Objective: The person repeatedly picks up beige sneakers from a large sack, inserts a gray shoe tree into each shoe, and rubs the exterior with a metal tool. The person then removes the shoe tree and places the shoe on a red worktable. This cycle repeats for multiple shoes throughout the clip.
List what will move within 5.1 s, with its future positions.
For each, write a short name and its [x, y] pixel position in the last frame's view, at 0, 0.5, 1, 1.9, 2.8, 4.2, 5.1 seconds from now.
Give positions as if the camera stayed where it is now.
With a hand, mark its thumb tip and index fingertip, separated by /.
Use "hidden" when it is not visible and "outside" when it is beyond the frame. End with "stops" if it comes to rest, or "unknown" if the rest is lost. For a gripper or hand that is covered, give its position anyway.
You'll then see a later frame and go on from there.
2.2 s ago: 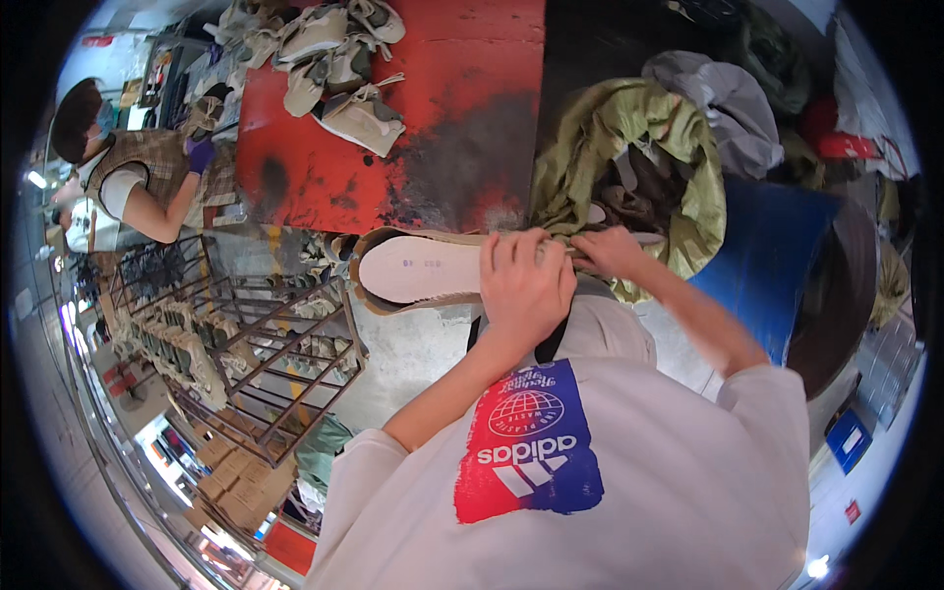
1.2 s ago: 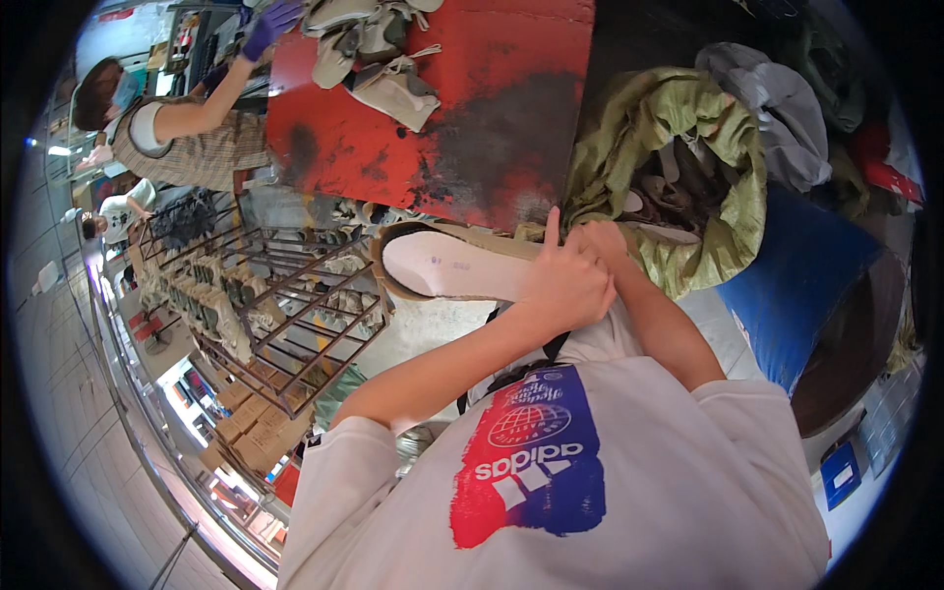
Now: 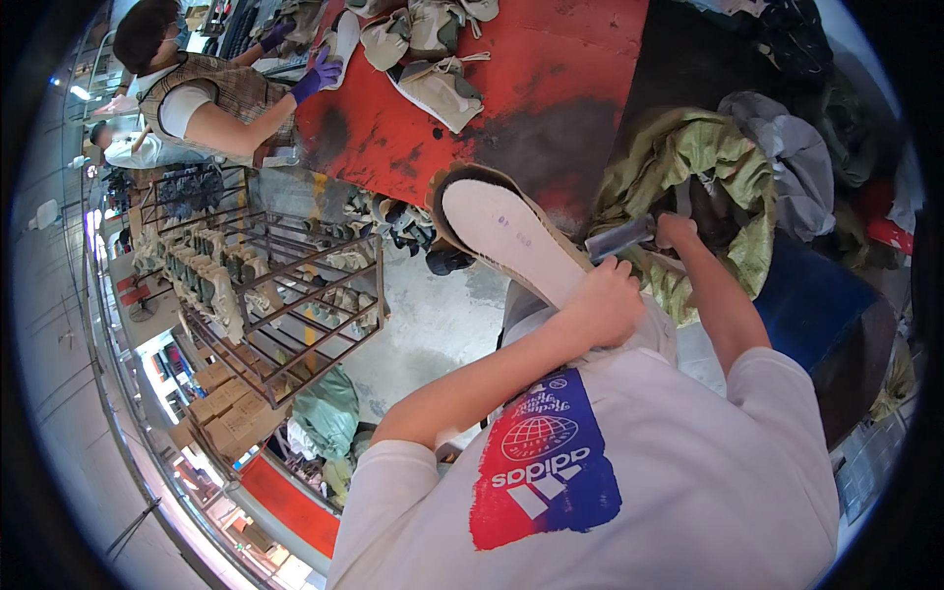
beige sneaker: [524, 248] [542, 231] [546, 212] [466, 208] [356, 85] stops
beige sneaker: hidden hidden hidden hidden hidden [687, 396] [734, 413]
metal shoehorn: [619, 237] [596, 190] [582, 195] stops
left hand: [621, 320]/[614, 306] [523, 232]/[527, 199] [459, 186]/[462, 158] [421, 228]/[468, 205] [463, 337]/[464, 346] [672, 424]/[669, 394] [723, 449]/[717, 422]
right hand: [664, 239]/[668, 234] [619, 180]/[614, 170] [542, 148]/[510, 137] [514, 192]/[506, 145] [645, 343]/[640, 347] [695, 444]/[705, 421] [795, 354]/[790, 352]

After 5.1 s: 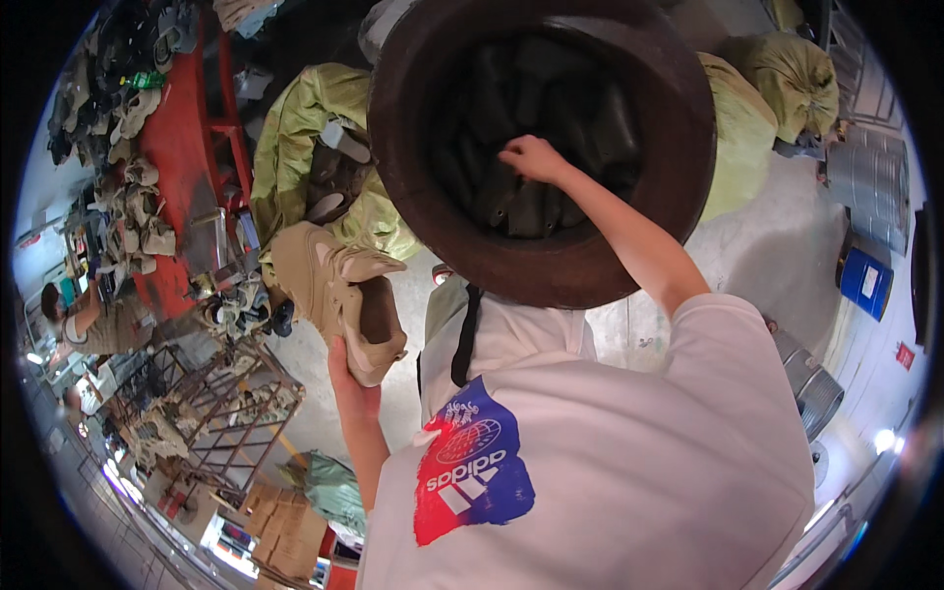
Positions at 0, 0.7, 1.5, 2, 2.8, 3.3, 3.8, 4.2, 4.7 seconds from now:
beige sneaker: [339, 295] [335, 358] [231, 413] [271, 448] [193, 345] [163, 332] [155, 325] [148, 328] [151, 320]
gray shoe tree: hidden [509, 192] [357, 423] [295, 456] [202, 321] [194, 308] [169, 303] [160, 307] [166, 316]
metal shoehorn: [221, 236] [221, 236] [221, 236] [221, 236] [221, 236] [221, 236] [222, 248] [246, 207] [202, 260]
left hand: [332, 340]/[341, 315] [355, 400]/[349, 373] [262, 459]/[250, 400] [304, 481]/[291, 419] [193, 352]/[206, 338] [160, 346]/[162, 333] [151, 322]/[157, 313] [168, 317]/[145, 306] [138, 310]/[137, 302]
right hand: [498, 158]/[506, 161] [509, 195]/[524, 198] [384, 425]/[361, 393] [293, 468]/[271, 431] [194, 319]/[203, 310] [186, 289]/[192, 299] [197, 239]/[197, 229] [255, 202]/[257, 198] [188, 262]/[187, 252]

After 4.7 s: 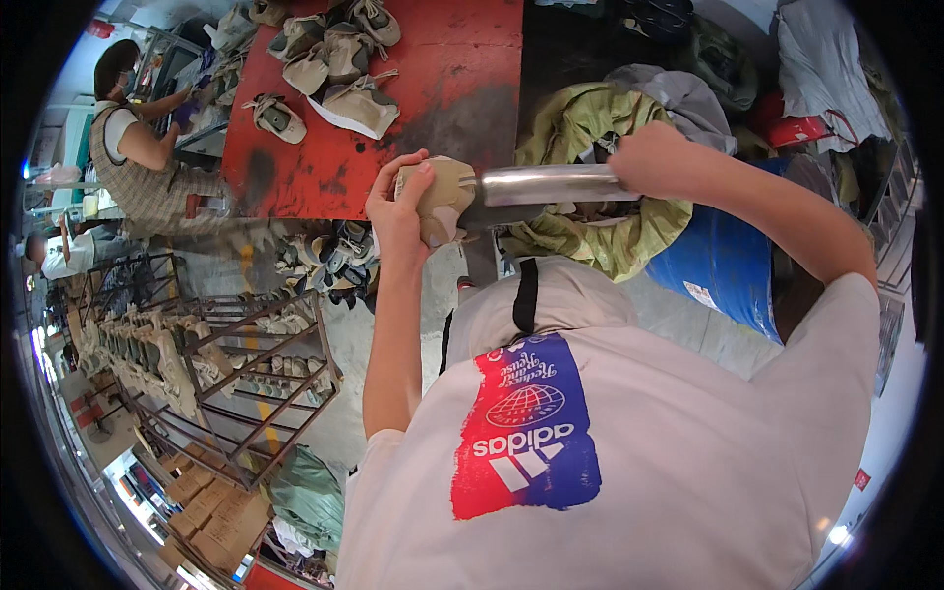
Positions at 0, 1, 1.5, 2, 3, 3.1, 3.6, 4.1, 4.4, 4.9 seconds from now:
beige sneaker: [440, 199] [467, 206] [463, 210] [469, 215] [457, 197] [457, 198] [455, 203] [463, 183] [472, 175] [474, 170]
metal shoehorn: [558, 184] [551, 223] hidden hidden hidden hidden hidden [498, 168] [485, 161] [485, 161]
left hand: [426, 168]/[418, 154] [577, 203]/[556, 187] [603, 219]/[579, 201] [595, 206]/[572, 196] [602, 193]/[567, 189] [602, 205]/[567, 198] [578, 226]/[566, 211] [585, 230]/[586, 218] [403, 179]/[407, 142] [425, 171]/[424, 161]
right hand: [638, 186]/[643, 176] [556, 230]/[554, 210] [537, 259]/[528, 240] [537, 228]/[532, 210] [531, 217]/[529, 200] [531, 221]/[530, 205] [553, 236]/[555, 223] [539, 165]/[535, 168] [449, 112]/[428, 106] [482, 128]/[476, 122]

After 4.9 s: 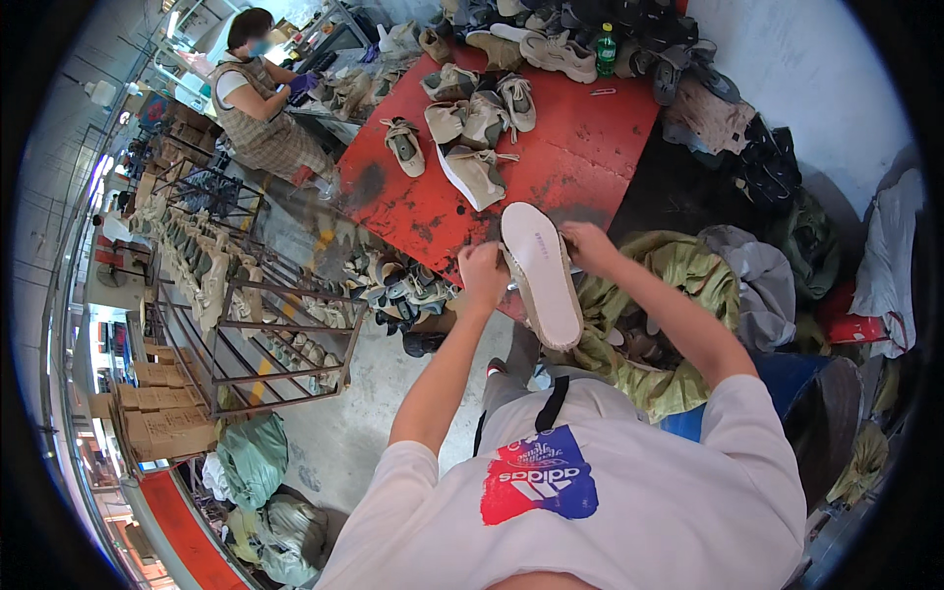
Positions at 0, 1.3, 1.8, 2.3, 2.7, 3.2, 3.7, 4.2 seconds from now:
beige sneaker: [540, 276] [446, 252] [442, 208] stops
beige sneaker: hidden hidden hidden [677, 311] [674, 308] [690, 438] [716, 532] [744, 484]
left hand: [501, 258]/[503, 249] [427, 245]/[453, 241] [449, 394]/[444, 401] [459, 507]/[456, 514] [518, 578]/[516, 582] [548, 465]/[545, 457] [696, 528]/[701, 488] [707, 480]/[707, 462]
right hand: [562, 243]/[560, 236] [632, 409]/[632, 406] [606, 459]/[602, 462] [657, 348]/[661, 349] [667, 318]/[669, 326] [718, 430]/[721, 422] [783, 465]/[789, 450] [721, 503]/[732, 478]

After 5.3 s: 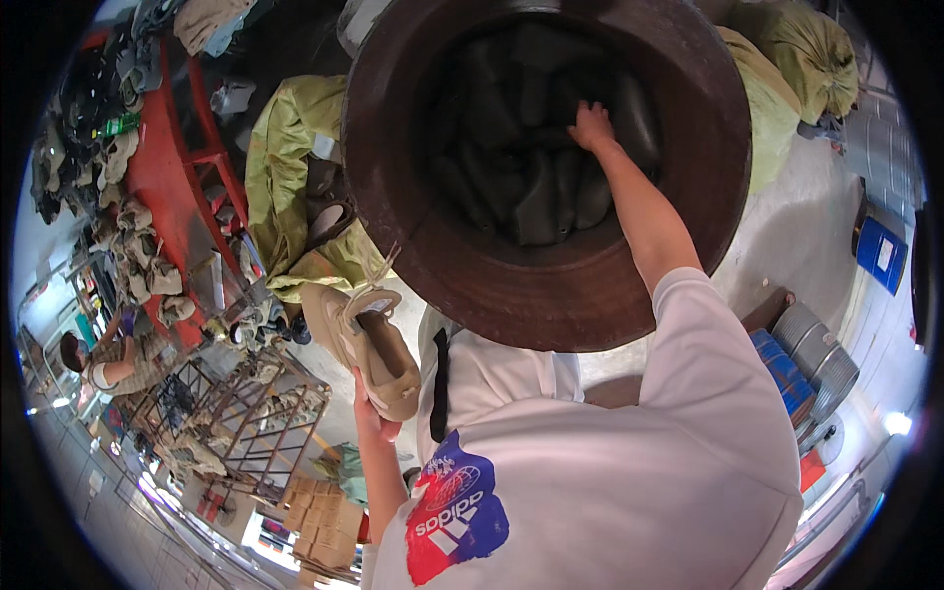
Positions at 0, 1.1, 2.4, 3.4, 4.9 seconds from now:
beige sneaker: [363, 345] [344, 337] [249, 529] [224, 448] [164, 410]
gray shoe tree: hidden [536, 129] [312, 560] [240, 409] [180, 373]
metal shoehorn: [217, 280] [217, 280] [217, 280] [217, 280] [233, 262]
left hand: [349, 370]/[374, 349] [347, 371]/[372, 340] [260, 502]/[233, 473] [248, 446]/[246, 416] [180, 377]/[163, 369]
right hand: [568, 128]/[581, 103] [536, 143]/[553, 94] [336, 564]/[305, 572] [249, 425]/[240, 396] [226, 245]/[228, 238]

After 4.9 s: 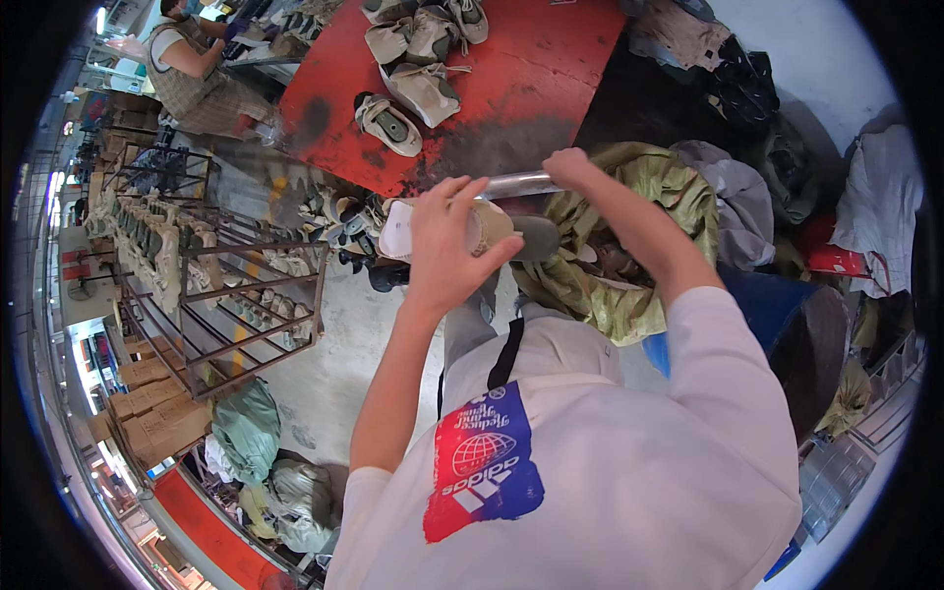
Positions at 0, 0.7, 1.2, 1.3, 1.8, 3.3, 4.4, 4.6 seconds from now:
beige sneaker: [443, 230] [449, 221] [473, 230] [469, 224] [478, 219] [490, 194] [524, 139] [521, 110]
gray shoe tree: [534, 237] [521, 247] hidden hidden hidden hidden [575, 155] [575, 131]
metal shoehorn: [516, 184] [546, 237] [587, 273] hidden hidden [465, 171] stops
left hand: [513, 236]/[478, 183] [469, 206]/[465, 181] [579, 249]/[579, 231] [583, 254]/[581, 239] [613, 257]/[585, 239] [421, 185]/[424, 157] [488, 121]/[493, 124] [501, 103]/[498, 96]
right hand: [562, 179]/[561, 175] [613, 258]/[626, 253] [580, 280]/[576, 254] [566, 282]/[563, 258] [561, 283]/[556, 261] [485, 135]/[460, 125] [572, 118]/[575, 81] [556, 104]/[544, 91]

